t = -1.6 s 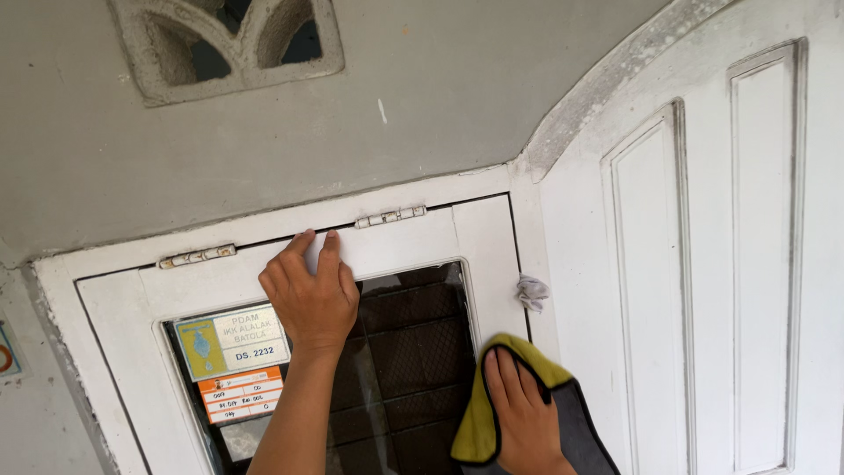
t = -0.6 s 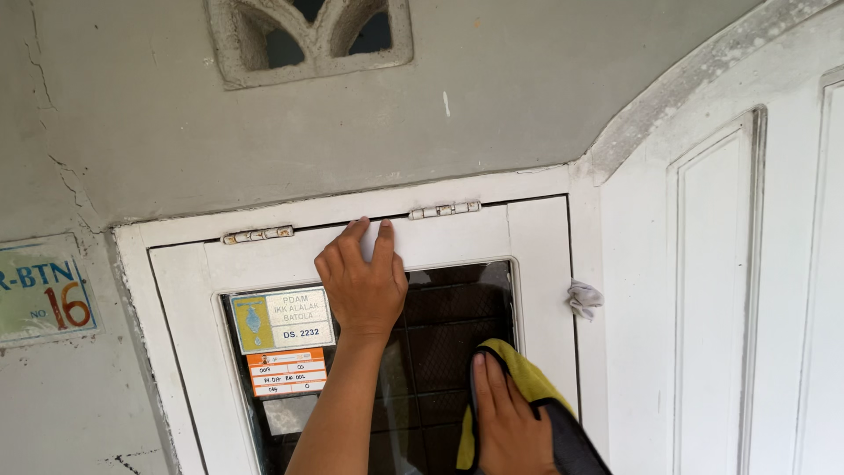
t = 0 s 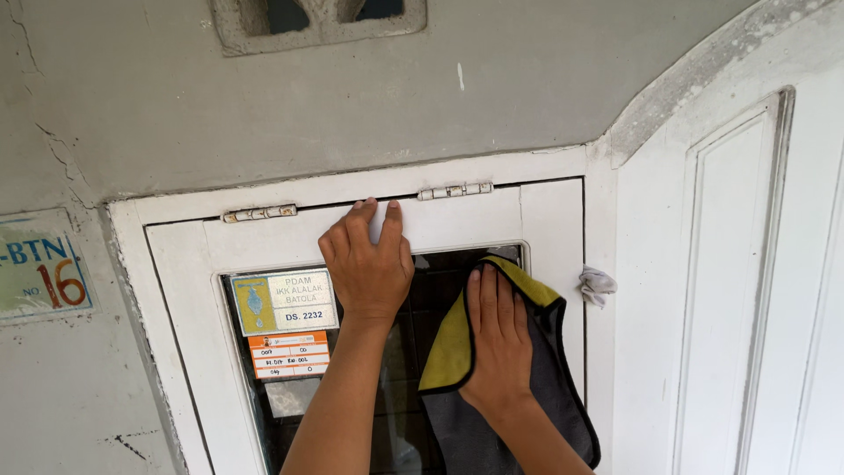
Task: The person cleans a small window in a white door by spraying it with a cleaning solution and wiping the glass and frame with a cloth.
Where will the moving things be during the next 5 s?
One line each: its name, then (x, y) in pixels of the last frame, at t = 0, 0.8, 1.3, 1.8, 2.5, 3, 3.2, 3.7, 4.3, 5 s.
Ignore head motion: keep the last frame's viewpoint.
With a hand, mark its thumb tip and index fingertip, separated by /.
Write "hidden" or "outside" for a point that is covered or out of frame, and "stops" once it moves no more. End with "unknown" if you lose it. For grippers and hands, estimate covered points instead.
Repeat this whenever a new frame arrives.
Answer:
yellow and gray cloth: (508, 376) (481, 369) (403, 362) (448, 371) (312, 371) (304, 382) (299, 397) (292, 387) (305, 393) (306, 394)
left hand: (393, 232)/(392, 205) (266, 304)/(249, 264) (222, 318)/(181, 280) (213, 321)/(187, 282) (195, 337)/(193, 293) (195, 339)/(192, 294) stops
right hand: (446, 341)/(481, 274) (427, 350)/(433, 279) (354, 342)/(379, 270) (427, 314)/(459, 262) (269, 342)/(273, 282) (253, 368)/(245, 314) (252, 390)/(236, 337) (262, 376)/(251, 322) (268, 391)/(258, 334) (263, 378)/(262, 336)

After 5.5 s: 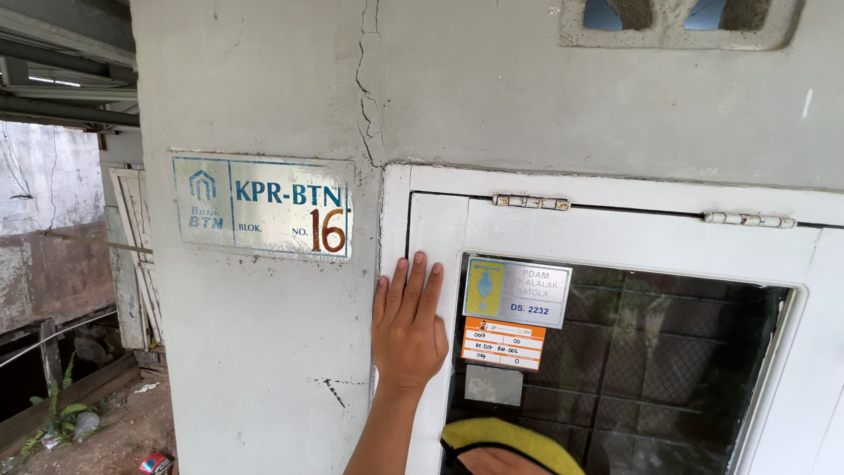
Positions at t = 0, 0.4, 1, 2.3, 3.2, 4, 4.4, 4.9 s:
yellow and gray cloth: (508, 449) (511, 420) (474, 469) (520, 419) (597, 425) (653, 418) (490, 441) (556, 446)
right hand: (475, 456)/(466, 426) (461, 401)/(468, 356) (436, 462)/(437, 422) (475, 431)/(487, 386) (563, 414)/(602, 376) (627, 384)/(681, 351) (495, 468)/(495, 413) (513, 441)/(545, 392)

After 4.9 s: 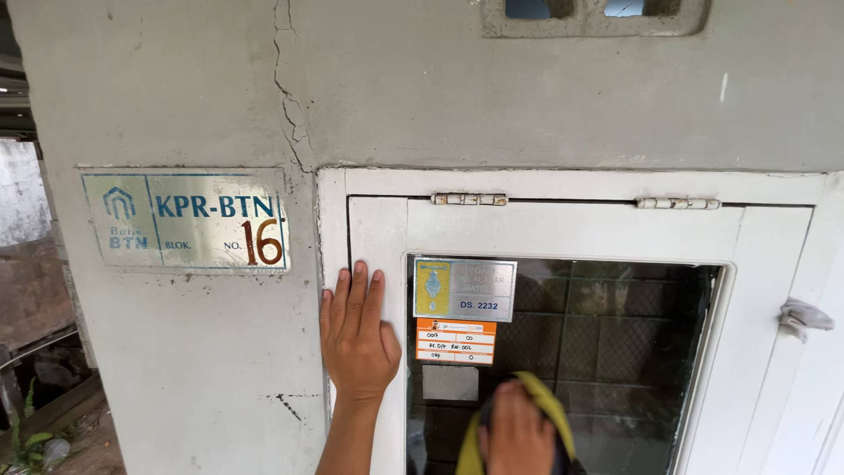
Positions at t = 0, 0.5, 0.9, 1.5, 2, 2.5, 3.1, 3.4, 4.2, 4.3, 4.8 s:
yellow and gray cloth: (521, 433) (515, 447) (584, 439) (550, 405) (566, 407) (643, 387) (550, 382) (621, 391) (683, 384) (663, 370) (660, 416)
left hand: (370, 316)/(377, 272) (371, 319)/(378, 274) (372, 318)/(379, 276) (371, 318)/(376, 275) (367, 317)/(373, 274) (372, 316)/(374, 274) (367, 320)/(372, 277) (368, 318)/(372, 277) (705, 359)/(691, 306) (699, 340)/(696, 289) (690, 381)/(690, 349)
right hand: (480, 432)/(508, 381) (490, 412)/(513, 369) (538, 394)/(558, 342) (519, 368)/(527, 314) (541, 338)/(566, 295) (615, 324)/(654, 278) (514, 340)/(531, 284) (576, 335)/(597, 280) (748, 343)/(729, 304) (760, 356)/(757, 308) (728, 356)/(764, 317)

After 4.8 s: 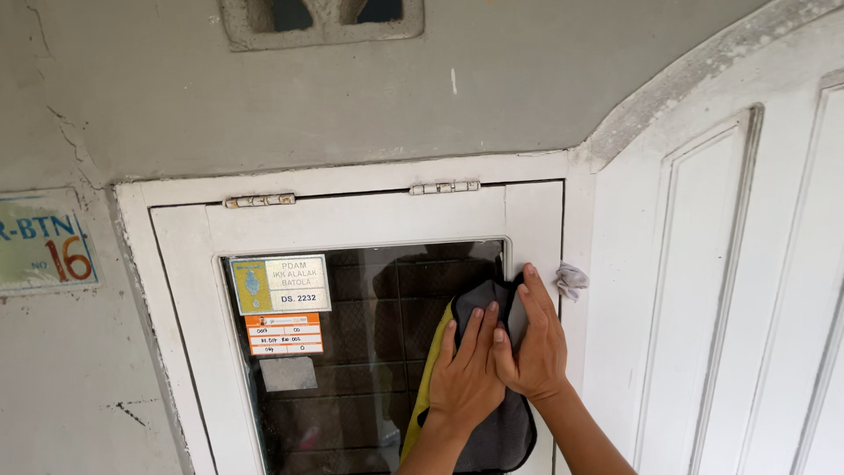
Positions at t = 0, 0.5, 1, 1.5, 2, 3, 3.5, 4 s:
yellow and gray cloth: (475, 383) (469, 348) (469, 339) (399, 351) (463, 309) (372, 355) (462, 335) (451, 339)
left hand: (502, 348)/(501, 318) (502, 321)/(506, 280) (503, 303)/(511, 257) (406, 281)/(362, 259) (510, 269)/(515, 233) (362, 284)/(336, 256) (491, 280)/(495, 250) (472, 290)/(472, 255)
right hand: (505, 321)/(523, 283) (495, 327)/(515, 285) (495, 326)/(519, 287) (496, 327)/(512, 286) (502, 326)/(514, 291) (497, 322)/(503, 285) (506, 321)/(505, 283) (513, 317)/(513, 292)

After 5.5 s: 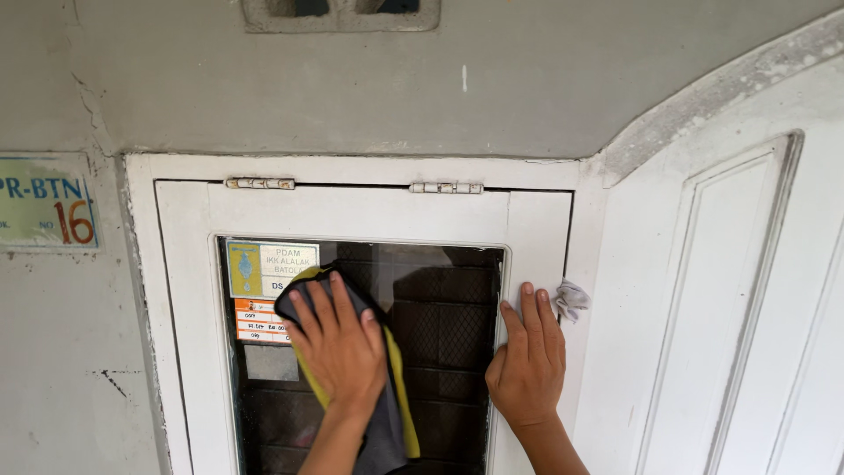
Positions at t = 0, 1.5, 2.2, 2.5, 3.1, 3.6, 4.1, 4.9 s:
yellow and gray cloth: (356, 376) (402, 393) (450, 416) (344, 413) (452, 417) (338, 413) (404, 424) (423, 435)
left hand: (367, 310)/(333, 275) (429, 355)/(412, 316) (482, 377)/(473, 341) (368, 368)/(350, 335) (482, 374)/(472, 337) (356, 351)/(320, 322) (433, 386)/(422, 350) (451, 398)/(444, 363)
right hand: (518, 337)/(509, 303) (516, 338)/(509, 303) (515, 352)/(511, 312) (515, 360)/(512, 315) (516, 360)/(511, 315) stops

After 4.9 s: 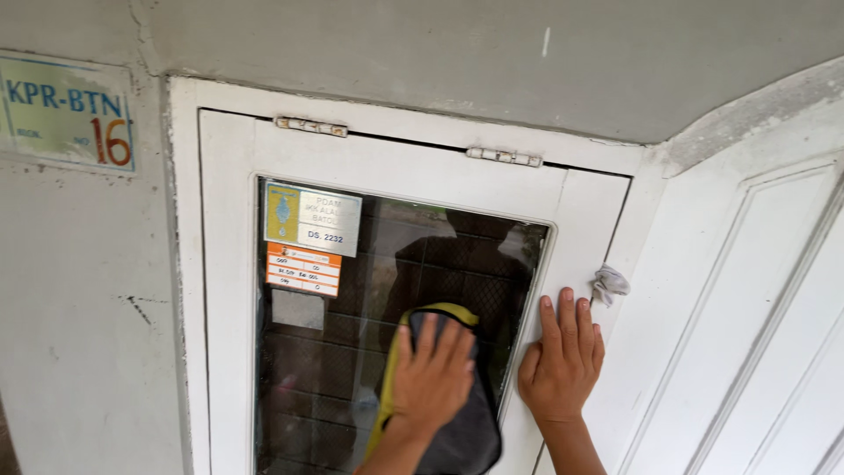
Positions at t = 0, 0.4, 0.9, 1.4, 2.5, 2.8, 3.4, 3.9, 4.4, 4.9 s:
yellow and gray cloth: (439, 396) (310, 373) (354, 397) (463, 395) (457, 405) (472, 373) (476, 319) (500, 288) (500, 294) (546, 284)
left hand: (470, 365)/(466, 331) (343, 344)/(333, 318) (377, 366)/(349, 340) (497, 379)/(488, 351) (493, 398)/(495, 366) (509, 342)/(510, 304) (520, 288)/(525, 247) (551, 251)/(548, 200) (540, 249)/(528, 192) (617, 250)/(631, 196)
right hand: (547, 341)/(548, 299) (536, 368)/(544, 328) (532, 382)/(539, 343) (534, 381)/(541, 342) (534, 385)/(540, 344) (537, 380)/(541, 342) (574, 350)/(611, 327) (574, 325)/(613, 309) (575, 327)/(612, 311) (539, 317)/(616, 308)

